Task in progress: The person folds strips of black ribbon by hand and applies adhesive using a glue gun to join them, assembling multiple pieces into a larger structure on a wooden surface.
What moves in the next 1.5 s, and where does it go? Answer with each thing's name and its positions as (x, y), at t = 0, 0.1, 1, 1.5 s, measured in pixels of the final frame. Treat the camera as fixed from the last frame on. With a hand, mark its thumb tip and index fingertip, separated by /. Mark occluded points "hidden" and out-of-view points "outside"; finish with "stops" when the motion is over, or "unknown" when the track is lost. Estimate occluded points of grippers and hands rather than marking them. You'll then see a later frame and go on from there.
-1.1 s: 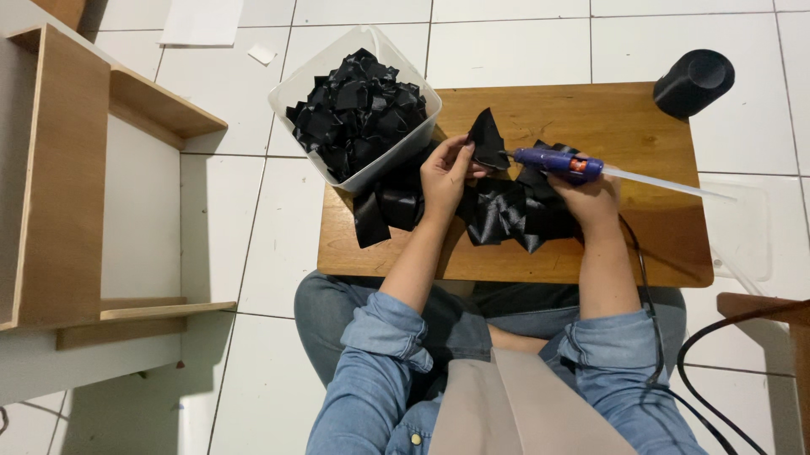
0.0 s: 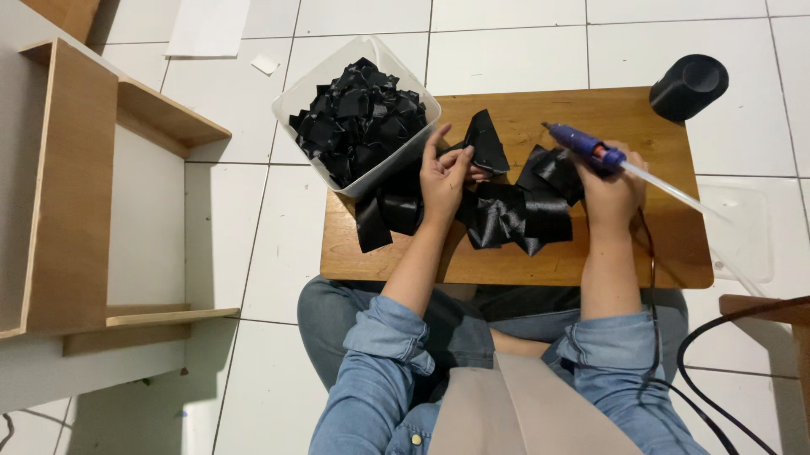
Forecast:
right hand: (571, 158)/(597, 156) (574, 162)/(612, 147) (587, 154)/(640, 154) (489, 176)/(517, 125)

